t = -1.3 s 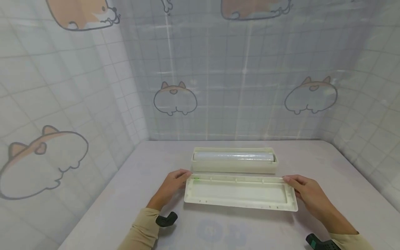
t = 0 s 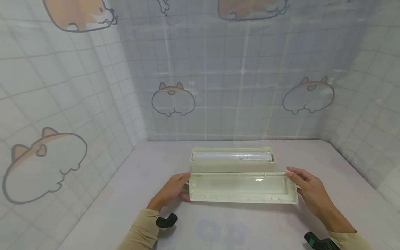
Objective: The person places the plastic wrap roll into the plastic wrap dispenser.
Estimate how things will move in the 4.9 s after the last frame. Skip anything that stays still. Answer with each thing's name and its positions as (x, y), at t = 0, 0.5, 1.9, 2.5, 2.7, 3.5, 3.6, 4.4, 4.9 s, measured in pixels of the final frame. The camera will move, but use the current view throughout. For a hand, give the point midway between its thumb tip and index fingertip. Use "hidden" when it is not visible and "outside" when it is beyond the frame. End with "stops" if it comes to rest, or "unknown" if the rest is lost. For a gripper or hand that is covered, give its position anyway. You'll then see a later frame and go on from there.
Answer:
white plastic wrap dispenser lid: (242, 188) (242, 181) (242, 172) (243, 170) (243, 170) (242, 166) (242, 166) (241, 157) (240, 153)
left hand: (187, 176) (187, 173) (185, 169) (187, 172) (188, 171) (188, 167) (188, 166) (189, 158) (191, 154)
right hand: (284, 171) (285, 170) (286, 169) (287, 169) (286, 169) (285, 166) (285, 164) (285, 153) (280, 155)

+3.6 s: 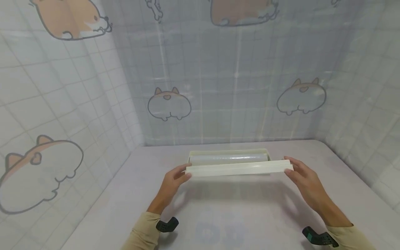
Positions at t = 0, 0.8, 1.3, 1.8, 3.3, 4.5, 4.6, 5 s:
white plastic wrap dispenser lid: (239, 168) (238, 159) (237, 156) (233, 154) stops
left hand: (185, 170) (186, 163) (188, 159) (183, 157) stops
right hand: (282, 165) (281, 154) (276, 156) (269, 159) (263, 158) stops

